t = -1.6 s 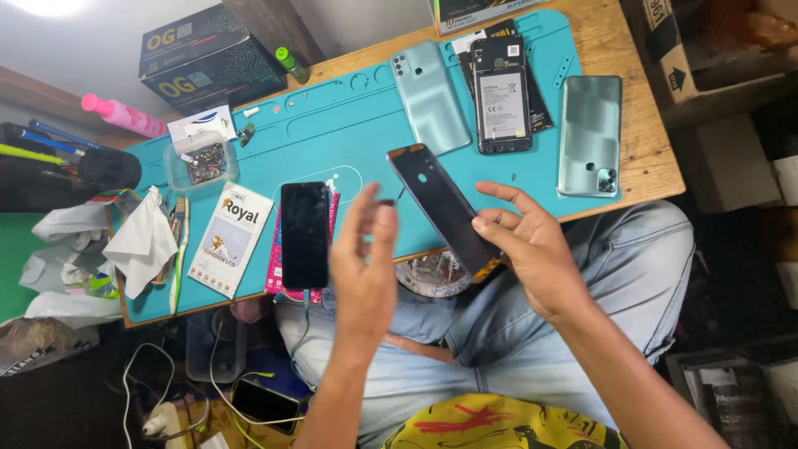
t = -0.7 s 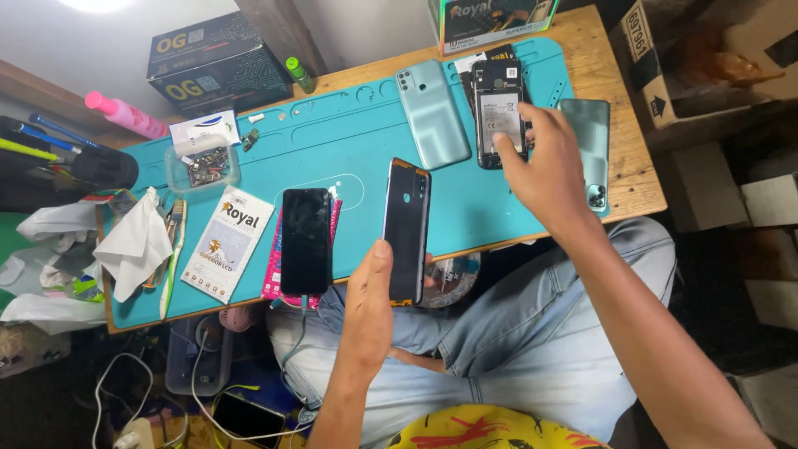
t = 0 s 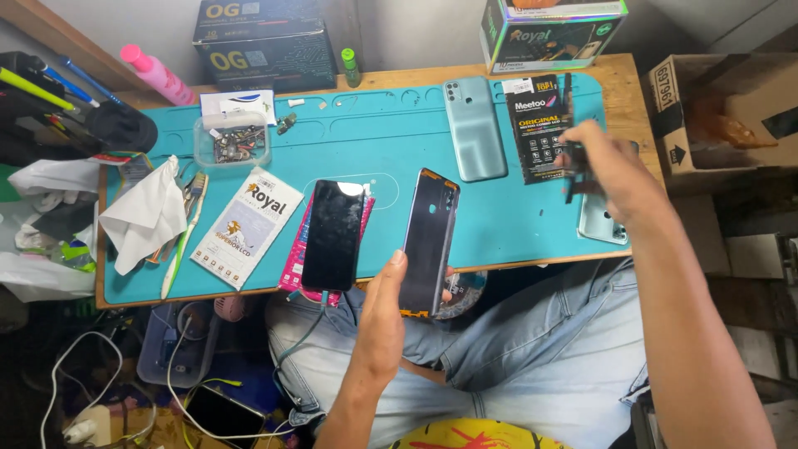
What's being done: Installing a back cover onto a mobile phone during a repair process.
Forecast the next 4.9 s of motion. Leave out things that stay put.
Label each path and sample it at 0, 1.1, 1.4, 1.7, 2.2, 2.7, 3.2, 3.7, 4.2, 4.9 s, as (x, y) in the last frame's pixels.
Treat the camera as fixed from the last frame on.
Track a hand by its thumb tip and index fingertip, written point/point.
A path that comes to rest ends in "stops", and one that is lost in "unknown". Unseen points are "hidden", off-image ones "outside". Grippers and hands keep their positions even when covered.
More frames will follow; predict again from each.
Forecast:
purple phone back cover: (428, 243) (478, 242) (481, 241) (483, 241) (495, 246) (511, 256) (522, 258) (520, 286) (509, 293) (538, 262)
black phone body with battery: (570, 140) (512, 258) (512, 257) (508, 257) (513, 259) (534, 248) hidden hidden hidden hidden
left hand: (398, 252)/(447, 254) (471, 263)/(471, 229) (475, 268)/(472, 232) (477, 267)/(474, 231) (497, 277)/(483, 234) (519, 293)/(492, 237) (534, 299)/(507, 240) (466, 211)/(484, 219) (471, 214)/(472, 241) (506, 308)/(515, 323)
right hand: (566, 136)/(559, 148) (521, 267)/(513, 218) (521, 266)/(511, 218) (519, 264)/(509, 217) (519, 265)/(509, 220) (520, 260)/(511, 217) (520, 257)/(516, 233) (525, 275)/(515, 234) (516, 281)/(498, 249) (552, 249)/(538, 218)

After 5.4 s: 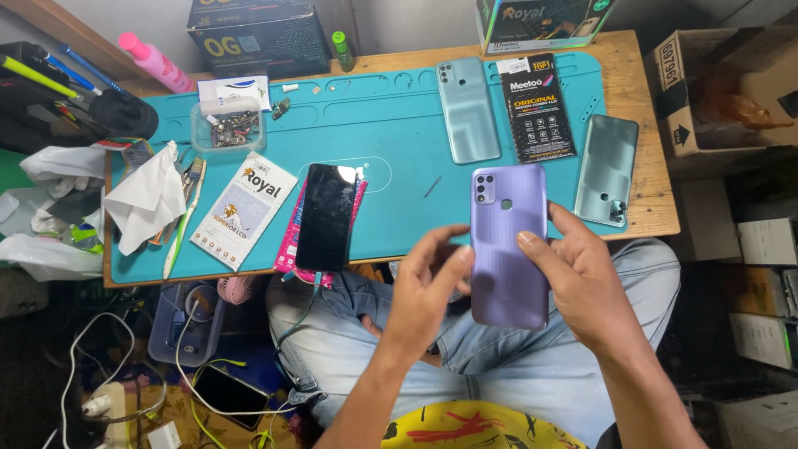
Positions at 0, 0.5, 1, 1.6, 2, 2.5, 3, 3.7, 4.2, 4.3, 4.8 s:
purple phone back cover: (509, 246) (483, 284) (485, 281) (498, 273) (521, 292) (519, 245) (515, 266) (515, 276) (497, 217) (482, 226) (523, 319)
black phone body with battery: hidden hidden hidden hidden hidden (516, 259) (511, 273) (509, 282) (501, 235) (500, 226) (534, 311)
left hand: (467, 251)/(471, 229) (489, 198)/(485, 221) (468, 200)/(460, 227) (449, 198)/(442, 233) (485, 272)/(487, 204) (474, 256)/(460, 235) (472, 272)/(464, 263) (488, 284)/(484, 256) (467, 245)/(460, 226) (487, 260)/(473, 234) (508, 302)/(521, 289)
right hand: (519, 233)/(505, 203) (482, 273)/(461, 236) (487, 268)/(467, 229) (504, 259)/(484, 223) (516, 264)/(482, 234) (522, 267)/(527, 243) (522, 285)/(525, 265) (522, 296)/(522, 272) (549, 224)/(574, 272) (523, 217)/(534, 199) (518, 292)/(458, 243)

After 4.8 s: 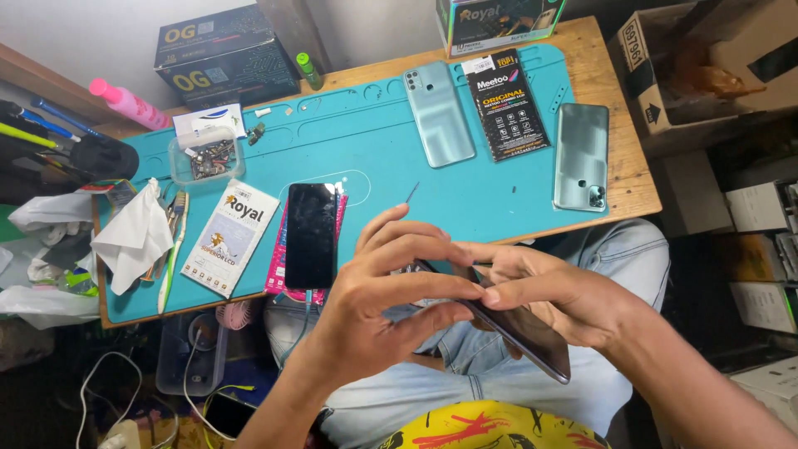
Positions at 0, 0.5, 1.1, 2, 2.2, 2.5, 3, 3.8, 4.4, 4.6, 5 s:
purple phone back cover: (491, 323) (475, 297) (468, 294) (473, 312) (474, 315) (474, 319) (468, 261) (464, 246) (458, 255) (456, 257) (468, 284)
black phone body with battery: (501, 314) (482, 288) (472, 281) (484, 299) (490, 301) (489, 304) (483, 256) (478, 243) (474, 251) (473, 254) (477, 276)
left hand: (472, 309)/(481, 295) (449, 276)/(450, 272) (467, 291)/(459, 284) (473, 327)/(484, 284) (457, 309)/(454, 286) (471, 317)/(464, 303) (447, 299)/(417, 195) (472, 288)/(467, 208) (457, 276)/(466, 210) (456, 275)/(465, 212) (427, 275)/(383, 183)
right hand: (483, 297)/(431, 251) (474, 287)/(421, 249) (466, 280)/(407, 237) (474, 277)/(430, 236) (479, 294)/(429, 243) (472, 302)/(423, 246) (484, 264)/(467, 178) (475, 248)/(472, 173) (472, 259)/(472, 173) (470, 264)/(472, 175) (479, 280)/(445, 201)

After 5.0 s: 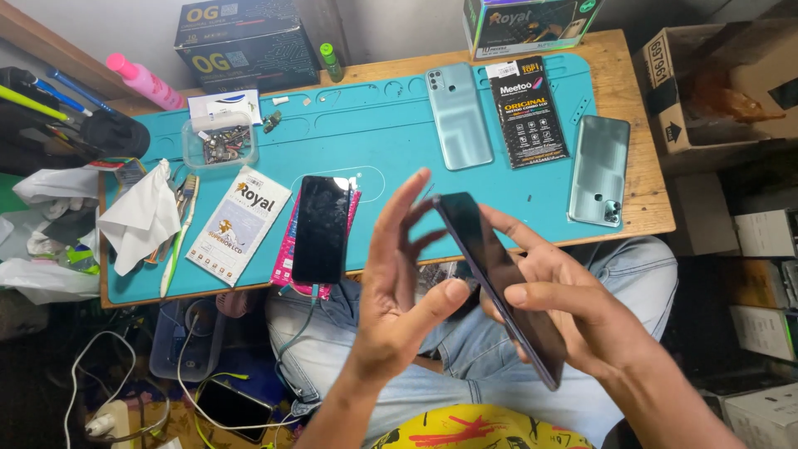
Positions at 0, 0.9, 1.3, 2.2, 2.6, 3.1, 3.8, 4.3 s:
purple phone back cover: (491, 293) (513, 343) (501, 265) (513, 322) (503, 328) (503, 318) (506, 336) (504, 347)
black phone body with battery: (501, 286) (521, 330) (500, 285) (523, 316) (516, 315) (516, 309) (517, 328) (516, 337)
left hand: (459, 283)/(417, 184) (454, 305)/(452, 300) (469, 290)/(448, 218) (484, 289)/(488, 280) (492, 312)/(491, 297) (453, 280)/(458, 225) (440, 274)/(460, 250) (434, 274)/(457, 239)
right hand: (508, 291)/(469, 206) (525, 330)/(453, 266) (514, 298)/(499, 263) (500, 297)/(444, 246) (491, 295)/(439, 242) (506, 297)/(460, 225) (509, 317)/(456, 252) (512, 330)/(455, 254)

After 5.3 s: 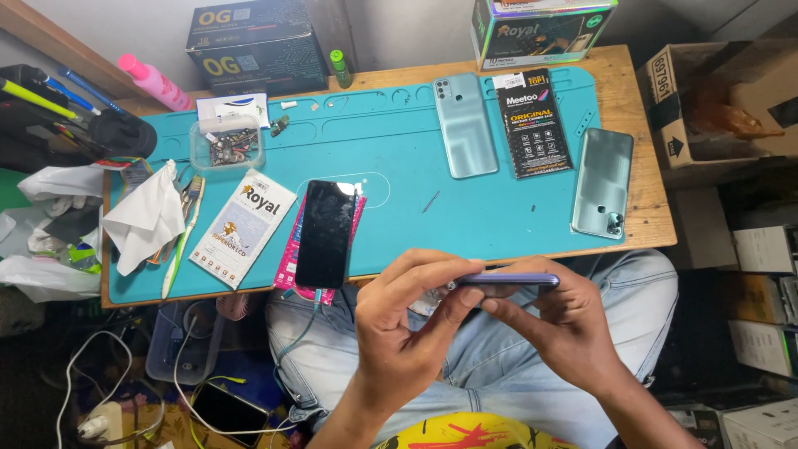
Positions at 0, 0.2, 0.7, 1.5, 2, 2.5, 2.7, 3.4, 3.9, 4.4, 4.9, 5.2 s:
purple phone back cover: (505, 279) (508, 288) (468, 305) (472, 300) (488, 318) (494, 315) (492, 314) (499, 313) (496, 349) (496, 380) (469, 272) (459, 233)
left hand: (474, 286)/(479, 267) (478, 292)/(482, 275) (415, 238)/(435, 215) (448, 260)/(452, 270) (465, 273)/(465, 281) (479, 281)/(483, 271) (477, 279)/(478, 272) (468, 287)/(486, 274) (469, 322)/(480, 300) (481, 354)/(487, 331) (455, 248)/(456, 234) (448, 209)/(443, 198)
right hand: (485, 308)/(486, 279) (486, 309)/(490, 286) (482, 307)/(455, 270) (477, 282)/(481, 263) (482, 276)/(469, 265) (493, 272)/(480, 267) (487, 280)/(477, 267) (500, 276)/(483, 259) (489, 320)/(482, 284) (501, 358)/(502, 309) (474, 249)/(472, 226) (458, 206)/(458, 190)

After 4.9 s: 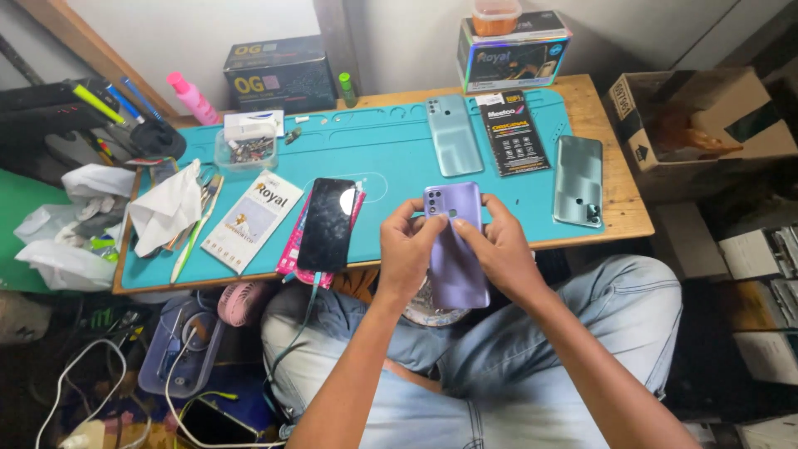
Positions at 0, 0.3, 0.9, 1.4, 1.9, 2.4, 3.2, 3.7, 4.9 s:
purple phone back cover: (456, 246) (448, 216) (461, 214) (455, 214) (454, 211) (462, 214) (455, 215) (464, 221) (461, 220)
left hand: (442, 222)/(443, 210) (437, 195)/(433, 186) (446, 193)/(442, 190) (441, 194)/(438, 192) (442, 194)/(439, 189) (435, 194)/(440, 190) (427, 186)/(430, 192) (436, 187)/(437, 196) (435, 187)/(436, 196)
right hand: (460, 222)/(458, 205) (446, 190)/(446, 178) (458, 189)/(451, 180) (450, 195)/(449, 191) (452, 199)/(452, 193) (455, 198)/(454, 193) (449, 204)/(445, 193) (449, 199)/(452, 206) (448, 199)/(459, 206)

